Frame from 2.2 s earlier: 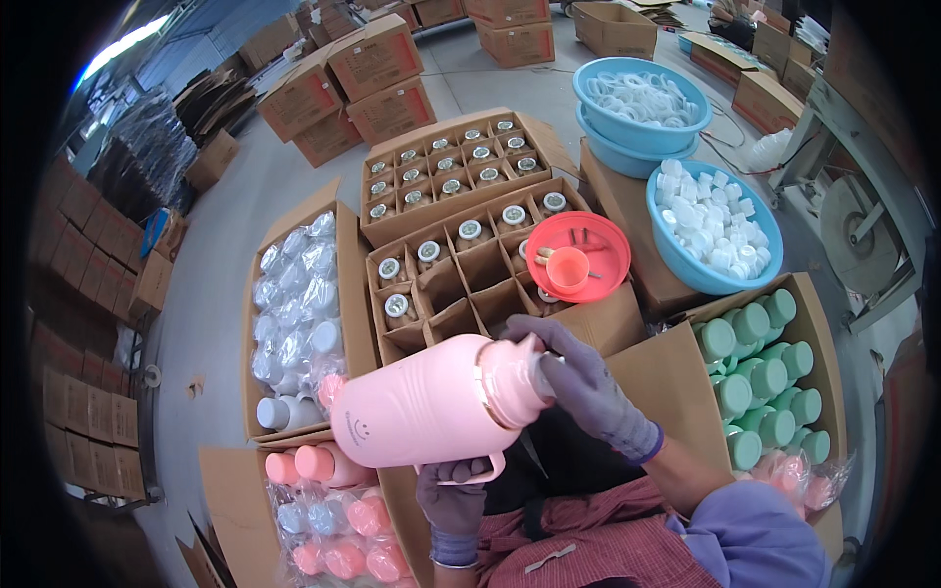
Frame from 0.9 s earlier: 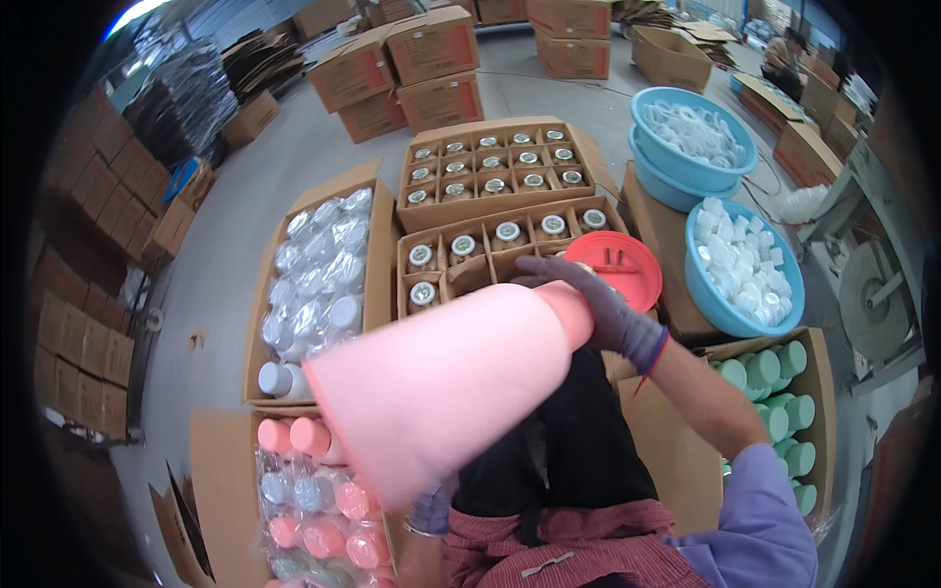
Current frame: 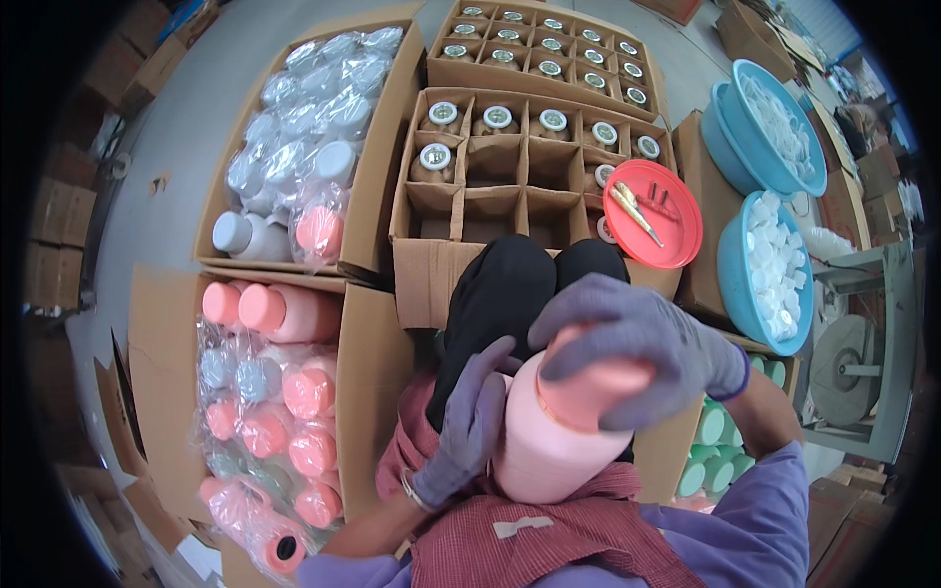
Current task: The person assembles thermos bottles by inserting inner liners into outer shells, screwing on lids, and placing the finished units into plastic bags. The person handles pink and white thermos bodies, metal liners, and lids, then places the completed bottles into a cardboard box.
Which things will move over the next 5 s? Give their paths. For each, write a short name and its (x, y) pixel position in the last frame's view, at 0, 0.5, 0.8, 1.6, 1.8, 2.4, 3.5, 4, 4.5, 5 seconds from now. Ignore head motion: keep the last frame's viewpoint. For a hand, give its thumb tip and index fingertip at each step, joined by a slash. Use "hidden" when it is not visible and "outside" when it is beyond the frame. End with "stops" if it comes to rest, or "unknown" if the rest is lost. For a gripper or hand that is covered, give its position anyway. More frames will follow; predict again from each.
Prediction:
pink thermos body: (556, 438) (567, 418) (553, 408) (553, 408) (553, 408) (553, 408) (553, 408) (543, 410) (349, 409) (257, 219)
pink cup lid: (591, 376) (602, 355) (578, 315) (578, 315) (578, 315) (578, 315) (578, 315) (556, 304) (251, 403) (245, 173)
clear plastic bag: hidden hidden hidden outside (445, 54) (586, 206) (561, 269) (531, 362) (358, 432) (248, 208)
left hand: (501, 383)/(512, 347) (532, 456)/(530, 398) (265, 194)/(262, 184) outside (418, 41)/(403, 3) (611, 237)/(579, 185) (493, 339)/(470, 278) (491, 457)/(484, 408) (320, 442)/(329, 420) (244, 231)/(246, 219)
right hand: (599, 428)/(556, 375) (582, 369)/(570, 332) (555, 236)/(540, 229) (440, 165)/(443, 74) (524, 134)/(532, 124) (624, 184)/(633, 195) (635, 350)/(651, 340) (581, 494)/(573, 487) (454, 453)/(439, 429) (400, 305)/(395, 281)

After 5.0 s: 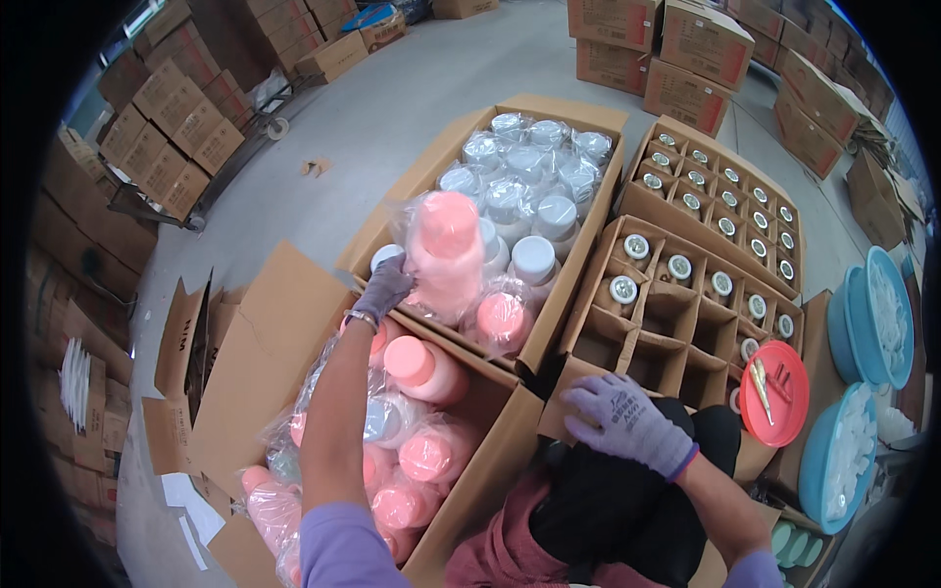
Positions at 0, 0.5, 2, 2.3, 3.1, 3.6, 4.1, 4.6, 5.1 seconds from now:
pink thermos body: (445, 275) (453, 296) stops
pink cup lid: (447, 223) (450, 285) stops
clear plastic bag: (444, 262) (452, 292) stops
white thermos body: (430, 289) (430, 289) (710, 453) (620, 520) (636, 528) (640, 533) (625, 545) (639, 502) (633, 522)
pale gray cup lid: (387, 259) (387, 259) (570, 488) (733, 359) (796, 414) stops
gray thermos base with black center: hidden hidden (805, 422) (700, 484) (727, 483) (724, 486) (717, 487) (742, 459) (581, 285)
left hand: (417, 272)/(422, 262) (396, 247)/(386, 242) (532, 457)/(569, 458) (753, 361)/(737, 349) (661, 467)/(693, 441) (665, 468)/(694, 445) (684, 512)/(707, 461) (733, 517)/(760, 433) (567, 290)/(563, 282)
right hand: (574, 425)/(575, 401) (558, 386)/(558, 367) (840, 419)/(818, 421) (742, 460)/(729, 459) (741, 493)/(758, 457) (743, 504)/(759, 454) (710, 553)/(739, 474) (769, 383)/(700, 403) (637, 326)/(639, 285)

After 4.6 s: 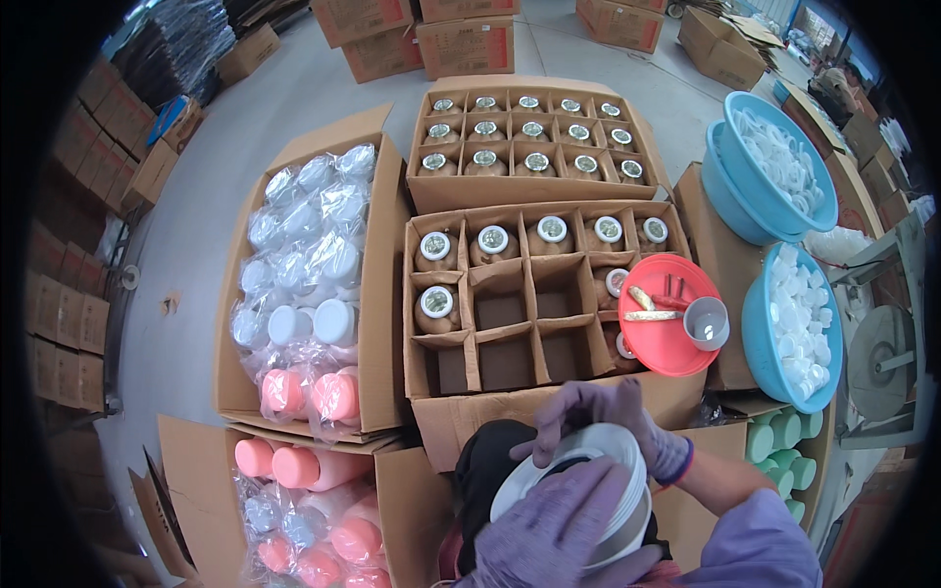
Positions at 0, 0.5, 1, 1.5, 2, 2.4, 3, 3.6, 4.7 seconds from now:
white thermos body: (556, 507) (563, 525) (563, 525) (563, 525) (563, 525) (563, 536) (567, 562) (624, 549) (634, 492)
gray thermos base with black center: (595, 492) (368, 343) (372, 359) (400, 357) (420, 446) (583, 494) (606, 578) (723, 582) (747, 515)
shiny silver inner liner: (437, 304) (437, 304) (430, 314) (546, 390) (565, 503) hidden hidden hidden hidden
left hand: (617, 549)/(604, 462) (350, 361)/(352, 347) (371, 378)/(390, 350) (463, 372)/(483, 318) (378, 470)/(415, 430) (558, 538)/(562, 484) (563, 483)/(599, 456) (604, 559)/(609, 546) (630, 565)/(659, 545)
right hand: (612, 371)/(532, 425) (443, 353)/(432, 304) (436, 333)/(421, 291) (604, 476)/(614, 394) (565, 522)/(561, 495) (644, 444)/(620, 432) (656, 587)/(638, 582) outside/(681, 577) (743, 449)/(703, 463)

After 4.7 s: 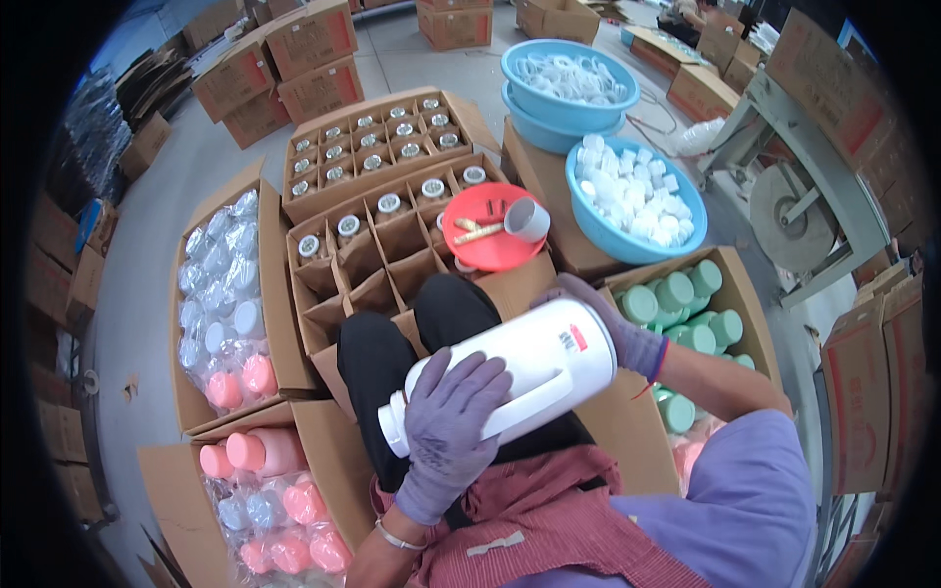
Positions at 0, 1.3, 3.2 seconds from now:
white thermos body: (507, 375) (456, 443) (339, 355)
gray thermos base with black center: (595, 332) hidden (243, 360)
left hand: (479, 406)/(486, 371) (439, 462)/(409, 399) (318, 398)/(343, 377)
right hand: (556, 279)/(529, 308) (498, 445)/(416, 402) (446, 270)/(440, 232)

